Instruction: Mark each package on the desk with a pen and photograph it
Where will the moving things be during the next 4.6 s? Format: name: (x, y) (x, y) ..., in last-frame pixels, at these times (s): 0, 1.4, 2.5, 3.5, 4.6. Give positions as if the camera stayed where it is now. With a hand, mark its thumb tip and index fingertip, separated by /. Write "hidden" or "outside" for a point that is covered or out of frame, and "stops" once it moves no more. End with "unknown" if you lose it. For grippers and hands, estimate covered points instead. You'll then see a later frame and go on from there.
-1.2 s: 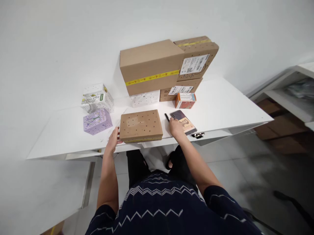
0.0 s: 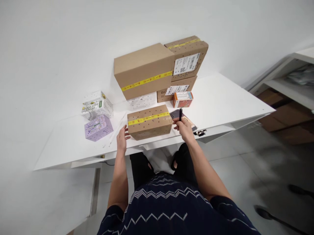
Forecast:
black pen: (181, 117) (201, 123) (171, 108) (163, 110) (166, 120)
left hand: (124, 128)/(127, 125) (152, 135)/(155, 135) (162, 134)/(163, 128) (162, 134)/(163, 127) (159, 133)/(160, 127)
right hand: (176, 120)/(173, 120) (200, 116)/(191, 120) (162, 111)/(163, 115) (161, 112)/(161, 116) (168, 127)/(169, 124)

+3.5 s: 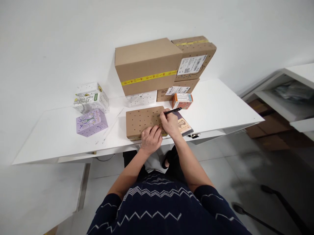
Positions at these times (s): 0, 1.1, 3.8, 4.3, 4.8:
black pen: (171, 112) (166, 120) hidden hidden hidden
smartphone with picture on its case: (183, 124) (183, 124) (153, 132) (189, 120) (179, 118)
right hand: (161, 112)/(161, 116) (165, 127)/(166, 125) (160, 124)/(143, 126) (189, 117)/(188, 111) (175, 121)/(179, 115)

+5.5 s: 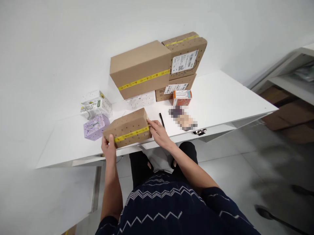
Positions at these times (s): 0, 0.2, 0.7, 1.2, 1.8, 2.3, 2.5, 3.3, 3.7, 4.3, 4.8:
small dotted brown cardboard box with yellow tape: (128, 129) (128, 126) (131, 115) (138, 109) stops
black pen: (162, 120) (162, 120) (160, 119) (154, 120) (158, 131) (154, 141) (167, 137) (169, 133) (171, 136) (170, 135) (167, 134)
purple patterned box: (96, 127) (96, 127) (96, 127) (96, 127) (97, 128) (134, 135) (148, 129) (149, 126) stops
left hand: (112, 135)/(111, 133) (111, 129)/(112, 128) (125, 122)/(119, 117) (131, 119)/(124, 114) (108, 127)/(98, 125) (148, 144)/(135, 133) (145, 136)/(139, 128) (140, 134)/(138, 126) (141, 141)/(137, 135) (133, 134)/(137, 131) (141, 138)/(137, 129)
right hand: (150, 127)/(144, 119) (153, 121)/(150, 117) (164, 122)/(163, 121) (154, 117)/(154, 114) (157, 125)/(156, 124) (152, 137)/(150, 134) (162, 131)/(161, 128) (164, 129)/(163, 124) (164, 134)/(166, 131) (168, 126)/(165, 128) (162, 132)/(162, 125)

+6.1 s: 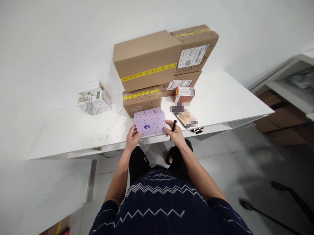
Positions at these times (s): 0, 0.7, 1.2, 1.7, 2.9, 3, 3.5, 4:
black pen: (173, 129) (172, 131) (190, 113) (164, 109) (161, 110) (163, 110) (171, 116) (166, 119)
left hand: (141, 132)/(137, 122) (140, 134)/(138, 127) (146, 128)/(149, 126) (148, 124)/(152, 122) (147, 124)/(151, 122) (148, 124)/(151, 122) (155, 128)/(151, 122) (155, 128)/(151, 122)
right hand: (163, 128)/(163, 121) (163, 130)/(163, 125) (196, 103)/(176, 109) (153, 111)/(154, 112) (152, 113)/(152, 114) (154, 111)/(154, 113) (168, 119)/(170, 121) (163, 119)/(166, 119)

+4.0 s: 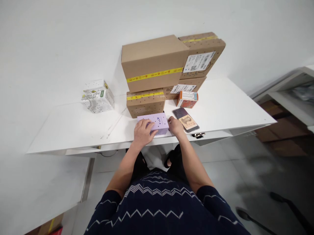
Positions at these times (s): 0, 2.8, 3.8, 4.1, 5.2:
smartphone with picture on its case: (185, 119) (149, 132) (162, 128) (189, 119) (185, 121)
purple patterned box: (153, 124) (153, 124) (153, 124) (152, 124) (114, 111)
right hand: (165, 122)/(168, 121) (154, 128)/(138, 129) (170, 124)/(156, 122) (189, 118)/(188, 114) (175, 121)/(174, 119)

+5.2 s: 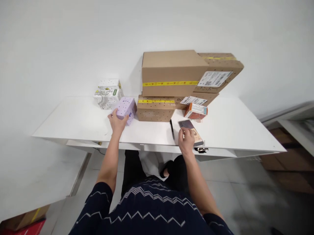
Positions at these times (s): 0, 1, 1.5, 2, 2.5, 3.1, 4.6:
purple patterned box: (125, 110) (136, 95) stops
white Super Meal avocado box: (108, 98) (105, 99) (132, 129) (155, 125) (152, 124) (155, 127) (156, 130)
left hand: (127, 116)/(116, 109) (115, 105)/(111, 94) (140, 135)/(142, 119) (146, 118)/(144, 117) (135, 117)/(137, 121) (139, 129)/(139, 124) (143, 135)/(143, 129)
right hand: (182, 131)/(181, 128) (181, 133)/(179, 132) (181, 132)/(178, 132) (182, 132)/(179, 132) (179, 128)/(174, 126) (170, 135)/(170, 127) (170, 141)/(170, 133)

